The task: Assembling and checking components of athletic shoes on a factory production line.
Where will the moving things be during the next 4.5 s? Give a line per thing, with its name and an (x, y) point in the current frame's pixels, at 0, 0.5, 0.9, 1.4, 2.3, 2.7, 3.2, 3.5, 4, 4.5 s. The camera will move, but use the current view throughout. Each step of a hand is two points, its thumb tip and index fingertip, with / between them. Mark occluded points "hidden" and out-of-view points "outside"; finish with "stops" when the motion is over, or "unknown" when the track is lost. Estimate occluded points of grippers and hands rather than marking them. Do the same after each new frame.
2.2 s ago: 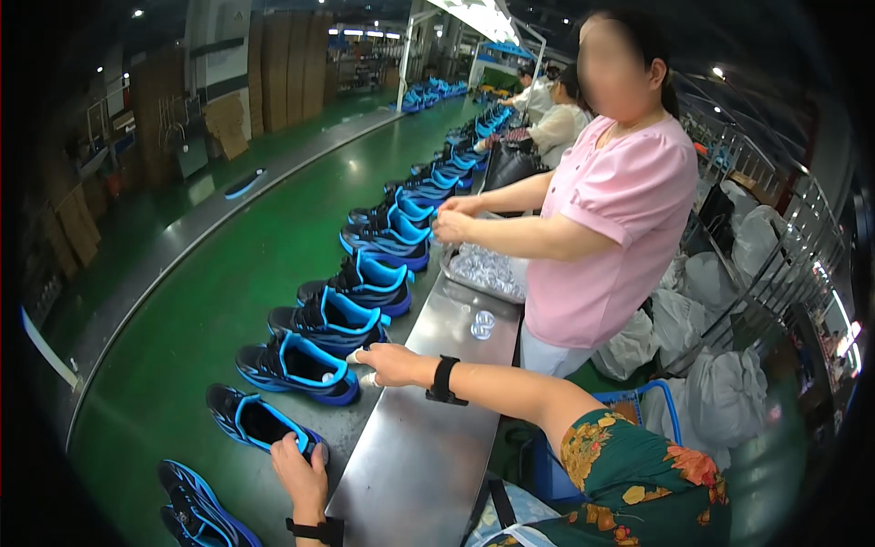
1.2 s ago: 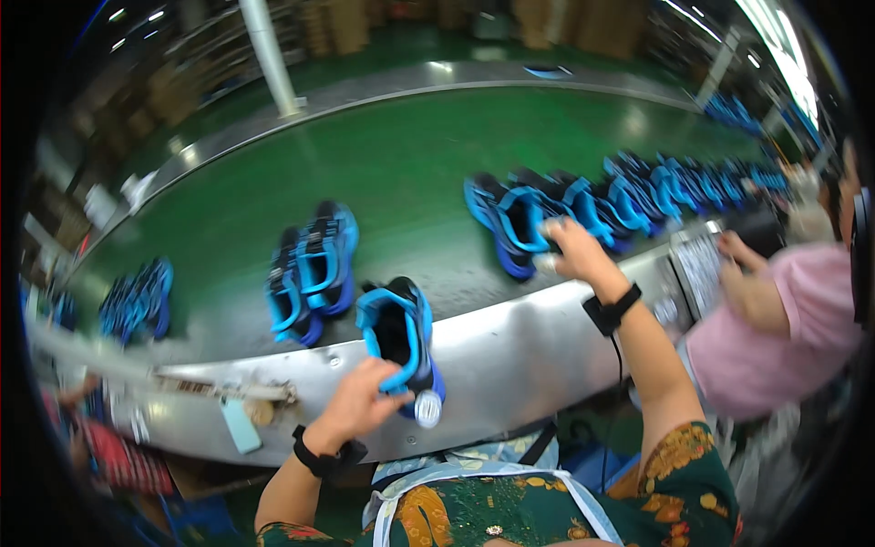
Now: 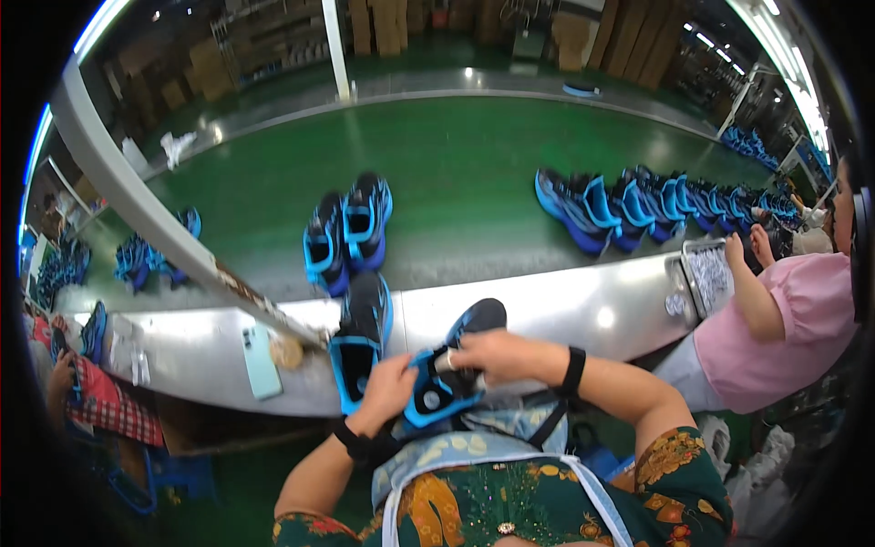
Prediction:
black and blue athletic shoe: (360, 339) (360, 339) (360, 339) (356, 350) (413, 355) (412, 354) (422, 349) (428, 355) stops
black and blue athletic shoe: (454, 366) (477, 337) (471, 333) (472, 353) (479, 349) stops
left hand: (418, 371)/(420, 363) (474, 363)/(479, 375) (470, 367)/(478, 373) (352, 376)/(342, 360) (396, 373)/(394, 357) (415, 374)/(429, 380) (445, 423)/(436, 400) (419, 364)/(417, 350) (434, 365)/(439, 344) (433, 374)/(438, 342)
right hand: (480, 376)/(446, 365) (492, 356)/(458, 337) (478, 350)/(477, 332) (484, 348)/(479, 329) (455, 361)/(423, 352) (438, 371)/(418, 357) (497, 358)/(475, 339) (494, 356)/(486, 330) (491, 366)/(488, 341) (491, 354)/(498, 333)

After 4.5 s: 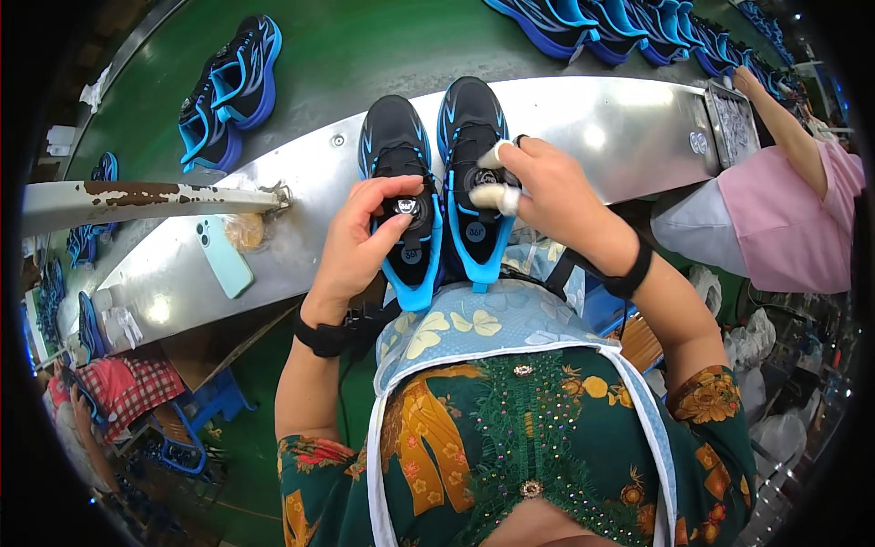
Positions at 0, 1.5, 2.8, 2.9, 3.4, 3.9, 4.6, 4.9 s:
black and blue athletic shoe: (402, 200) (405, 198) (404, 199) (406, 200) (403, 199) (393, 167) (384, 180) (379, 179)
left hand: (413, 224)/(414, 179) (414, 217)/(412, 163) (418, 219)/(406, 172) (413, 220)/(414, 187) (361, 265)/(362, 236) (443, 228)/(412, 151) (386, 213)/(414, 210) (383, 211)/(416, 211)
right hand: (487, 189)/(495, 160) (484, 200)/(486, 166) (486, 200)/(486, 167) (487, 201)/(487, 168) (485, 198)/(482, 169) (489, 229)/(488, 168) (405, 200)/(403, 167) (395, 210)/(388, 178)

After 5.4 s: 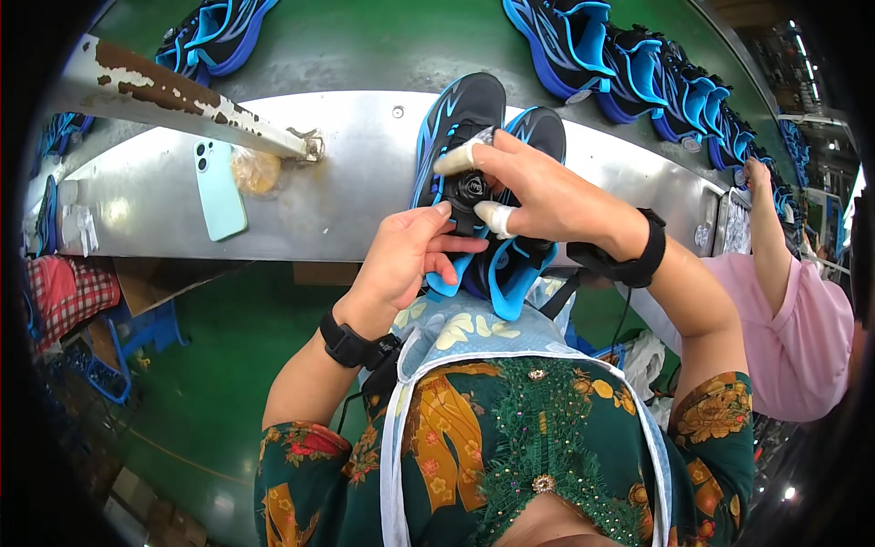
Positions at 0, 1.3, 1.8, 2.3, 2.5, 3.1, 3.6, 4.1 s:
black and blue athletic shoe: (458, 178) (377, 14) outside stops
black and blue athletic shoe: (524, 216) (444, 58) outside stops
black and blue athletic shoe: (558, 48) (558, 48) (524, 75) (510, 124) (510, 124) (510, 124) (496, 120) (522, 159)
black and blue athletic shoe: (628, 75) (628, 75) (617, 112) (578, 215) (573, 214) (581, 229) (598, 242) (598, 242)
left hand: (444, 201)/(466, 217) (370, 45)/(389, 9) (560, 124)/(551, 107) (497, 275)/(514, 280) (497, 268)/(505, 276) (529, 241)/(525, 259) (426, 84)/(416, 88) (482, 173)/(473, 181)
right hand: (480, 217)/(456, 178) (627, 145)/(635, 115) (593, 159)/(607, 143) (604, 248)/(594, 181) (551, 223)/(532, 186) (550, 247)/(550, 211) (549, 105)/(527, 36) (553, 175)/(513, 150)

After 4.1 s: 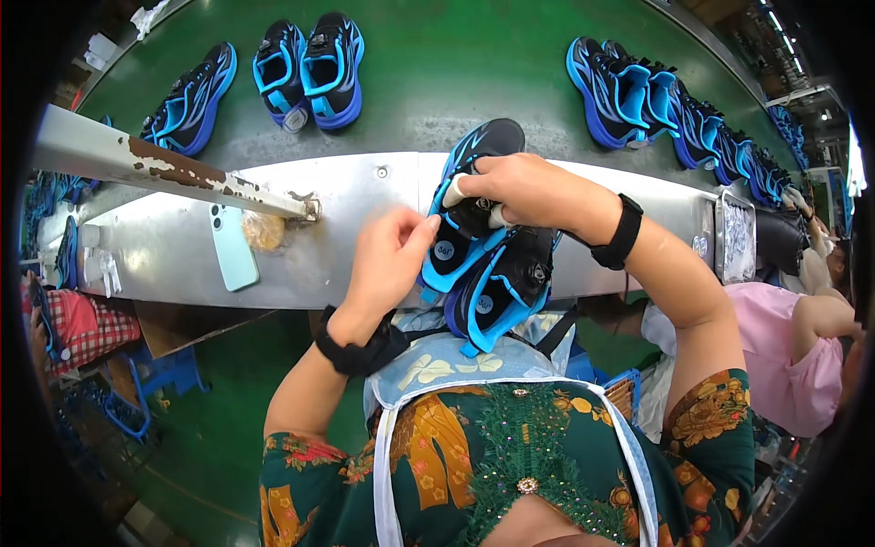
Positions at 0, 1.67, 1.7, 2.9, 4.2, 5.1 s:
black and blue athletic shoe: (468, 205) (463, 225) (466, 226) (489, 239) (498, 232) (490, 231)
black and blue athletic shoe: (506, 280) (561, 281) (563, 283) (568, 278) (564, 266) (552, 260)
left hand: (431, 224)/(427, 232) (484, 253)/(490, 247) (488, 253)/(494, 247) (487, 252)/(509, 228) (499, 254)/(518, 209) (507, 264)/(521, 217)
right hand: (501, 215)/(456, 198) (531, 289)/(553, 276) (530, 288)/(553, 276) (542, 286)/(563, 270) (567, 239)/(568, 226) (524, 220)/(507, 188)

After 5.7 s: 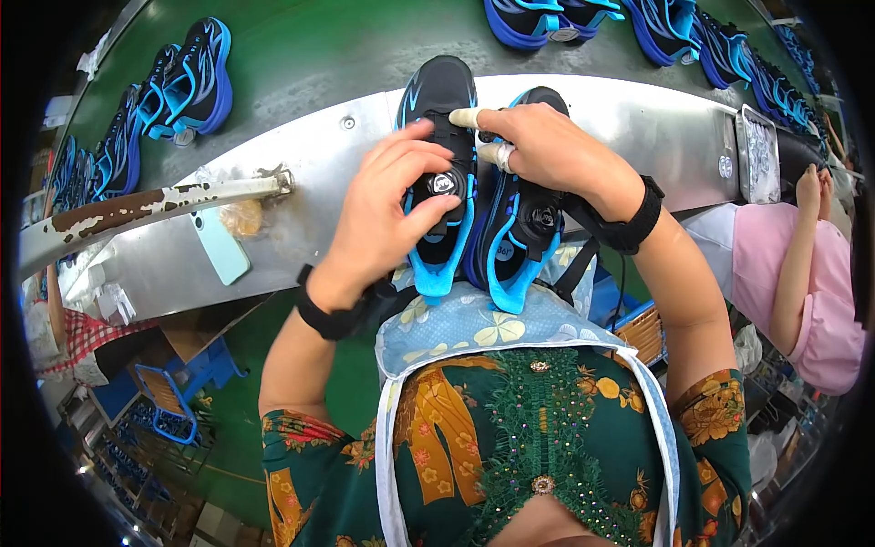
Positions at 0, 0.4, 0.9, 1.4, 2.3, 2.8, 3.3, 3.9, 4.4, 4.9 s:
black and blue athletic shoe: (439, 175) (440, 176) (429, 124) (237, 7) stops
black and blue athletic shoe: (521, 205) (521, 205) (498, 190) outside stops
black and blue athletic shoe: (521, 19) (521, 19) (521, 19) outside (433, 123) (433, 123) (432, 113) (452, 149) (442, 148) (442, 184)
black and blue athletic shoe: (584, 15) (584, 15) (584, 15) (584, 15) (519, 195) (516, 196) (515, 198) (525, 229) (525, 229) (536, 201)
left hand: (447, 204)/(446, 170) (383, 217)/(388, 183) (435, 203)/(444, 170) (504, 11)/outside (486, 262)/(494, 269) (512, 244)/(516, 246) (429, 203)/(443, 190) (449, 186)/(452, 202) (481, 234)/(459, 220) (487, 203)/(481, 182)
right hand: (486, 153)/(463, 114) (544, 158)/(531, 126) (565, 234)/(553, 194) (597, 32)/outside (562, 212)/(527, 165) (556, 230)/(508, 188) (545, 166)/(518, 122) (495, 164)/(431, 140) (492, 168)/(473, 128) (550, 221)/(553, 188)

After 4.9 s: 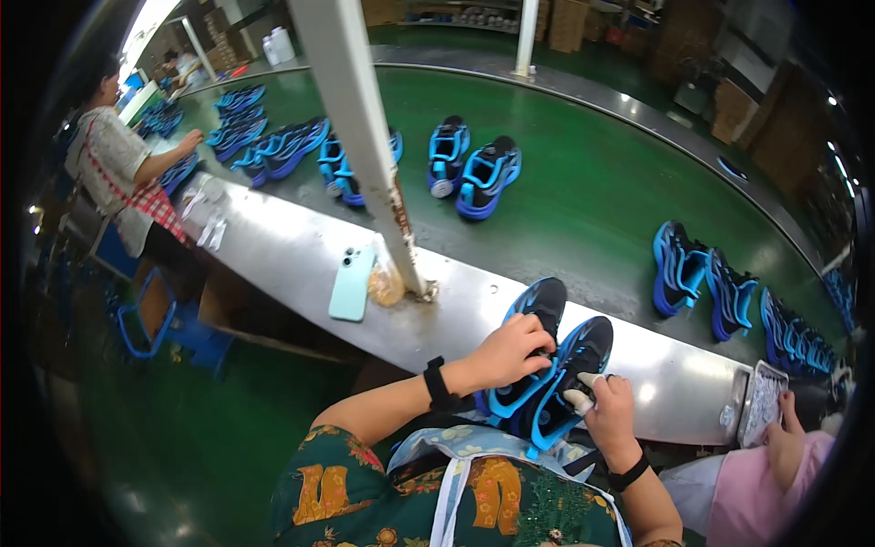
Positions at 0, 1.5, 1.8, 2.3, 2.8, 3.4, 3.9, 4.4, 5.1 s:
black and blue athletic shoe: (521, 349) (539, 348) (533, 352) (538, 350) (543, 352) (546, 346) (546, 346) (546, 346) (538, 352)
black and blue athletic shoe: (570, 383) (588, 385) (582, 386) (586, 386) (589, 385) (589, 385) (595, 389) (599, 384) (587, 380)
left hand: (546, 364)/(548, 351) (544, 364)/(556, 344) (538, 364)/(549, 346) (540, 362)/(554, 342) (541, 365)/(559, 345) (569, 401)/(569, 416) (570, 405)/(575, 415) (564, 408)/(570, 399) (543, 374)/(560, 348)
right hand: (574, 397)/(585, 376) (578, 395)/(595, 382) (575, 400)/(588, 384) (569, 408)/(585, 386) (577, 401)/(593, 384) (579, 400)/(584, 379) (591, 409)/(591, 390) (601, 400)/(606, 379) (567, 350)/(552, 323)

